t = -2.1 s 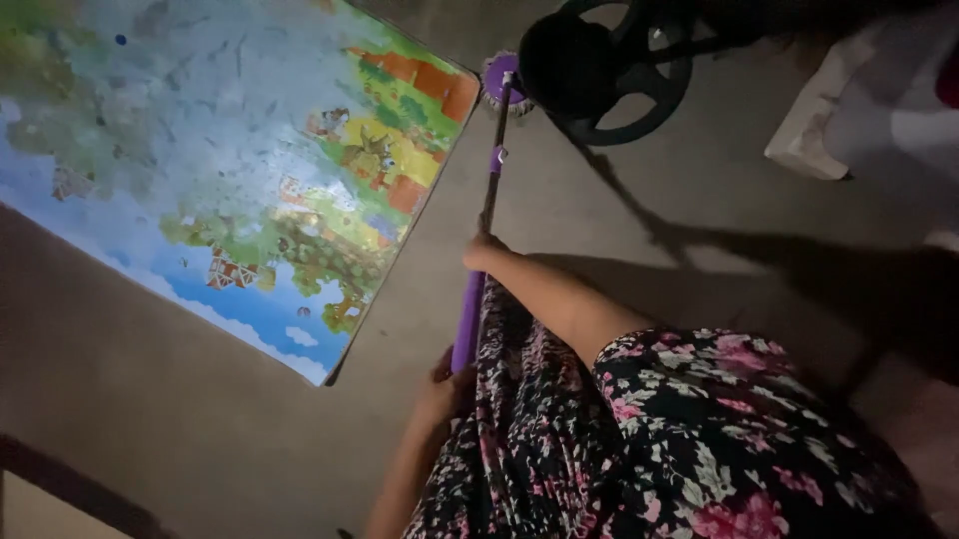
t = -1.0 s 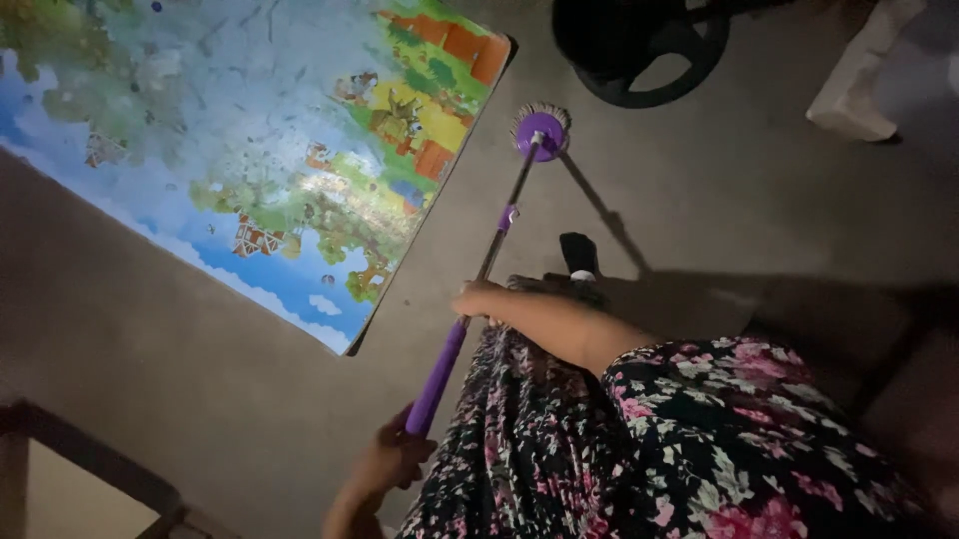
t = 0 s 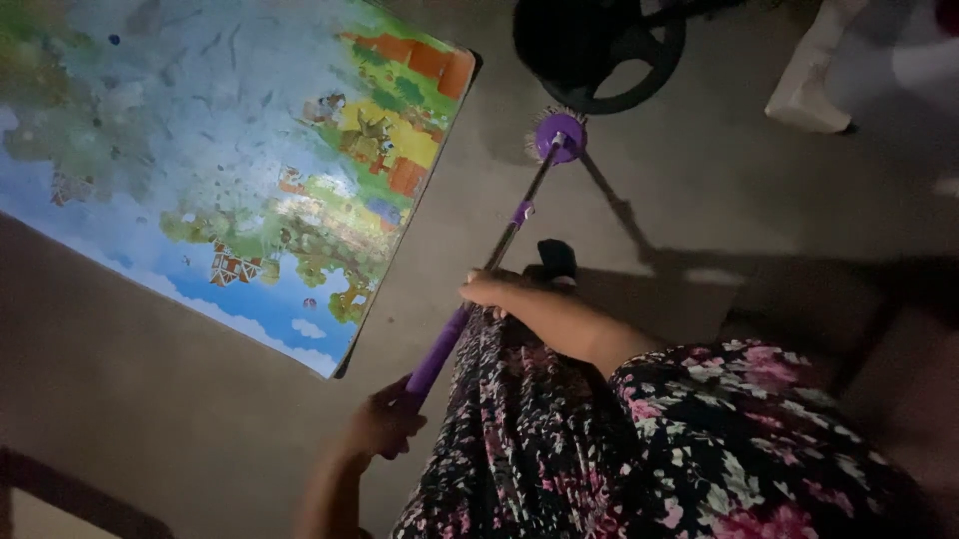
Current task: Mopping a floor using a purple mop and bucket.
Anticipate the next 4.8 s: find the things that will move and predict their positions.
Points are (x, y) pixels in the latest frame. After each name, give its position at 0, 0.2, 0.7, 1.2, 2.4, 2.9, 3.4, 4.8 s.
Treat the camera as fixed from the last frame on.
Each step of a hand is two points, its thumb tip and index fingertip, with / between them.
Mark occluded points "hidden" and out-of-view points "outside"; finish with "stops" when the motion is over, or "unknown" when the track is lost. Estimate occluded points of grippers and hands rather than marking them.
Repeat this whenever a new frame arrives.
purple spin mop: (502, 250) (501, 244) (470, 244) (460, 219) (418, 313) (430, 299) (470, 239) (520, 251)
left hand: (419, 420)/(414, 381) (419, 410)/(412, 373) (407, 415)/(397, 378) (421, 384)/(410, 356) (396, 530)/(386, 491) (389, 518)/(375, 471) (433, 437)/(421, 389) (447, 423)/(449, 394)
right hand: (462, 290)/(473, 288) (463, 285)/(473, 278) (438, 273)/(452, 278) (439, 243)/(448, 245) (409, 355)/(418, 344) (416, 337)/(427, 329) (463, 277)/(467, 272) (495, 280)/(504, 277)

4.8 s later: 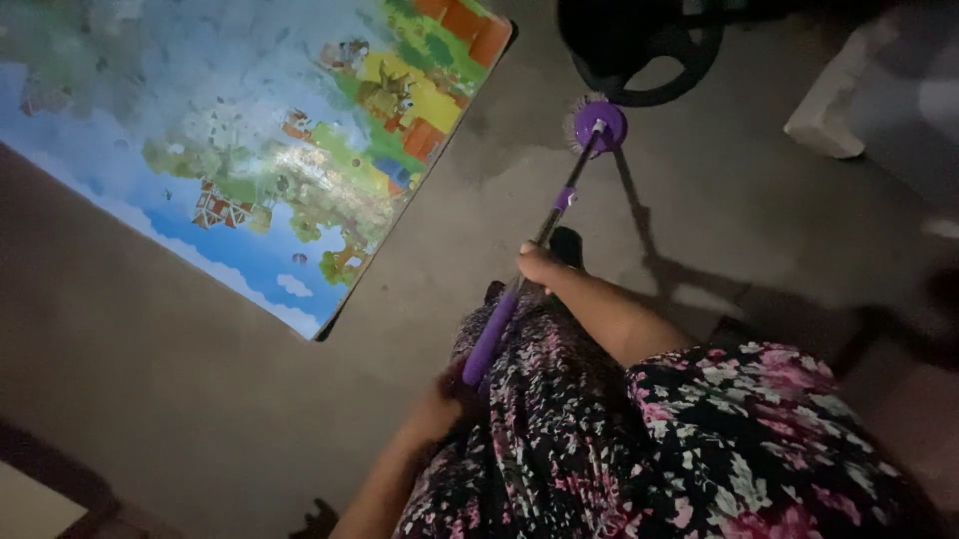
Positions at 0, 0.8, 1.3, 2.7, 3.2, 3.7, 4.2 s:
purple spin mop: (547, 232) (465, 285) (450, 287) (484, 255) (452, 295) (395, 357) (334, 415)
left hand: (457, 398)/(458, 369) (400, 482)/(393, 446) (396, 498)/(372, 460) (450, 427)/(464, 413) outside/(435, 528) outside outside
right hand: (513, 260)/(520, 259) (447, 305)/(453, 305) (425, 313)/(433, 312) (456, 252)/(467, 258) (439, 262)/(447, 271) (396, 311)/(403, 319) (345, 366)/(352, 366)

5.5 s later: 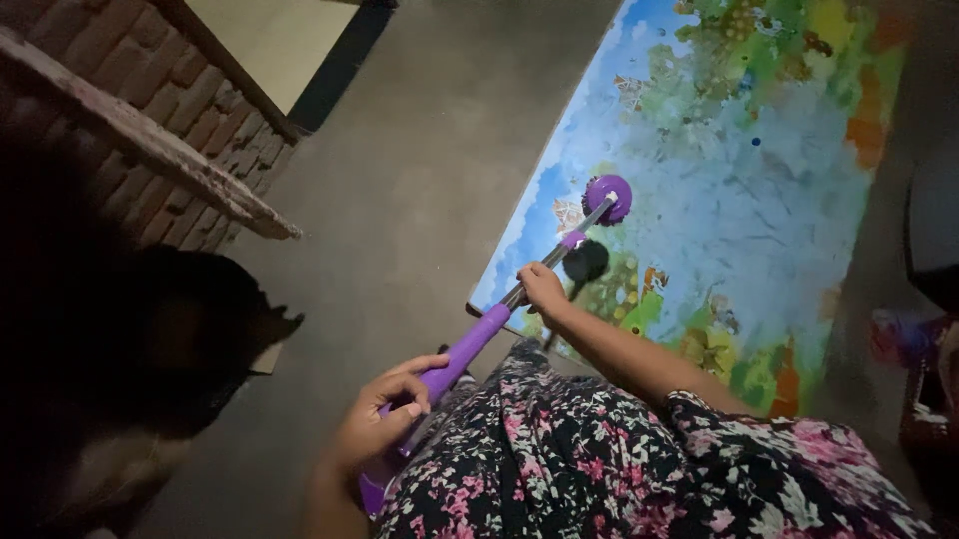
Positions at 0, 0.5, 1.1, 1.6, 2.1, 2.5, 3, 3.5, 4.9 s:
purple spin mop: (544, 266) (484, 217) (439, 167) (447, 99) (452, 60) (444, 31) (424, 0) outside outside
left hand: (416, 413)/(418, 412) (336, 317)/(341, 320) (287, 231)/(294, 238) (318, 132)/(333, 149) (336, 82)/(348, 95) (321, 22)/(332, 39) outside outside outside
right hand: (522, 271)/(517, 279) (476, 233)/(473, 239) (442, 191)/(439, 200) (444, 140)/(442, 148) (449, 110)/(447, 121) (446, 83)/(443, 93) (433, 57)/(430, 67) (448, 29)/(443, 38) outside

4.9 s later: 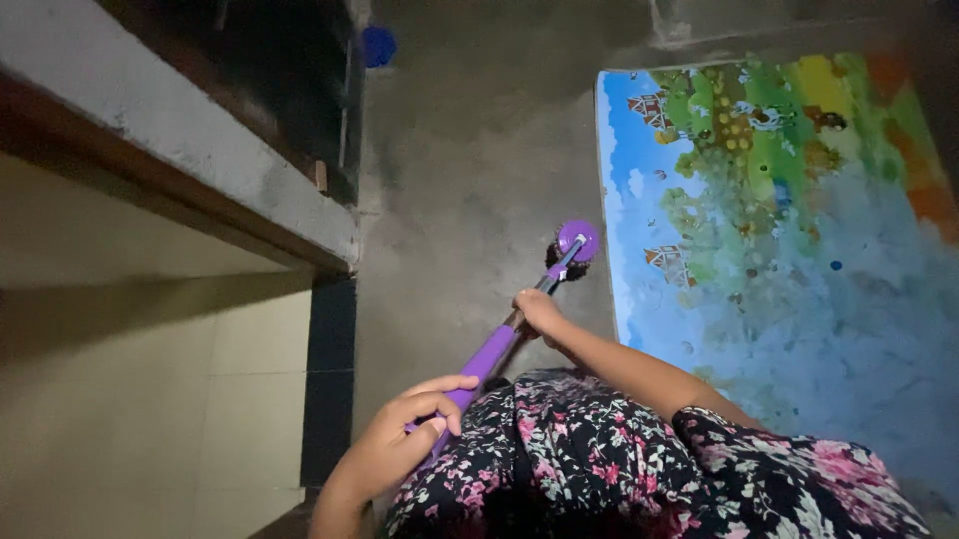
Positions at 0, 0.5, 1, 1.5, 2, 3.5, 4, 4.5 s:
purple spin mop: (535, 296) (519, 244) (527, 164) (515, 112) (509, 89) (588, 15) (586, 50) (585, 36)
left hand: (437, 427)/(448, 431) (410, 333)/(424, 339) (447, 227)/(457, 235) (462, 136)/(478, 133) (457, 96)/(472, 93) (612, 40)/(628, 18) (580, 43)/(592, 41) (549, 78)/(556, 80)
right hand: (518, 299)/(512, 306) (511, 257)/(506, 265) (512, 197)/(513, 201) (501, 159)/(507, 151) (504, 135)/(511, 126) (595, 76)/(594, 79) (599, 75)/(607, 80) (604, 103)/(612, 68)

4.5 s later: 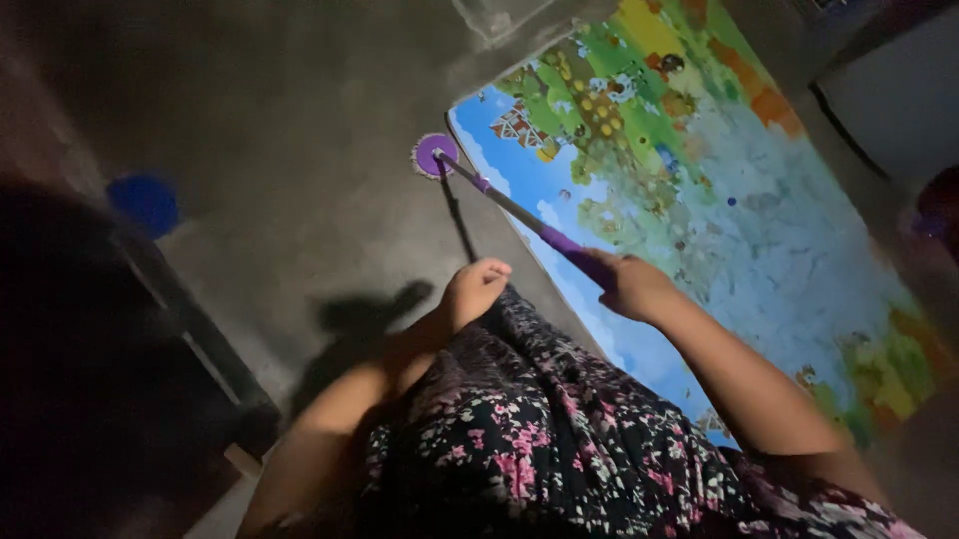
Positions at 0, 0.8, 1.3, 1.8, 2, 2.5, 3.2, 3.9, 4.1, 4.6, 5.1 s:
purple spin mop: (523, 216) (499, 197) (519, 224) (547, 266) (564, 285) (593, 319) (553, 296) (497, 248) (480, 234) (471, 229) (502, 277)
left hand: (506, 279)/(508, 268) (527, 244)/(531, 234) (549, 271)/(553, 261) (575, 310)/(581, 301) (591, 329)/(597, 317) (628, 369)/(633, 349) (596, 362)/(600, 335) (537, 316)/(541, 289) (522, 305)/(524, 273) (512, 299)/(519, 273) (543, 333)/(550, 309)
right hand: (602, 303)/(583, 252) (570, 303)/(553, 271) (604, 347)/(588, 304) (655, 395)/(630, 352) (681, 416)/(652, 371) (733, 466)/(701, 411) (681, 430)/(653, 387) (597, 374)/(576, 330) (574, 357)/(554, 314) (561, 348)/(540, 309) (609, 399)/(582, 359)

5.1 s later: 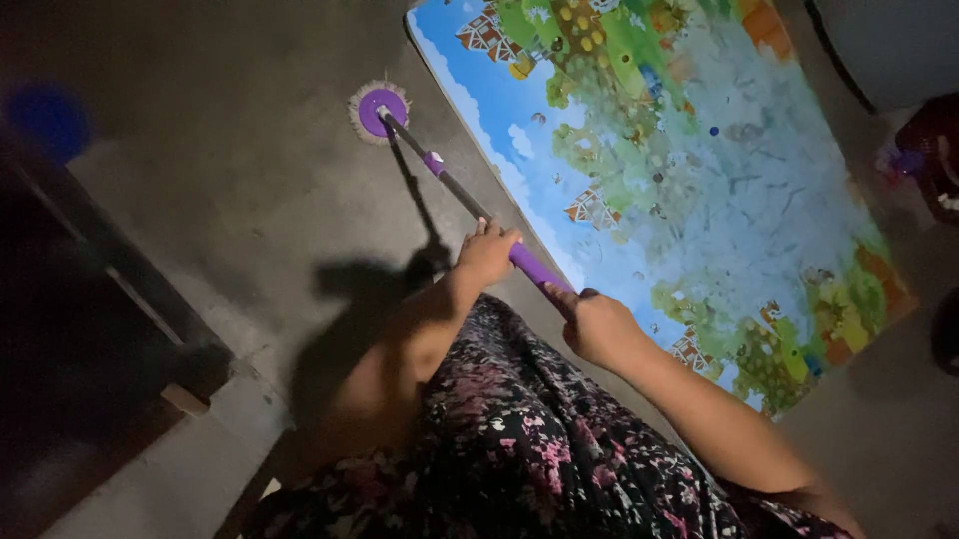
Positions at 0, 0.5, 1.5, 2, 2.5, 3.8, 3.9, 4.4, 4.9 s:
purple spin mop: (463, 196) (510, 267) (439, 209) (374, 147) (382, 154) (536, 281) (535, 279) (507, 254) (468, 163)
left hand: (510, 262)/(517, 236) (560, 316)/(566, 291) (497, 266)/(504, 241) (440, 220)/(440, 182) (444, 217)/(446, 184) (577, 330)/(591, 303) (576, 335)/(590, 308) (542, 326)/(559, 303) (504, 252)/(515, 215)
right hand: (576, 326)/(550, 284) (653, 395)/(615, 348) (565, 328)/(535, 285) (483, 257)/(453, 218) (494, 258)/(462, 222) (662, 413)/(622, 358) (656, 418)/(623, 365) (594, 401)/(580, 353) (531, 288)/(520, 250)

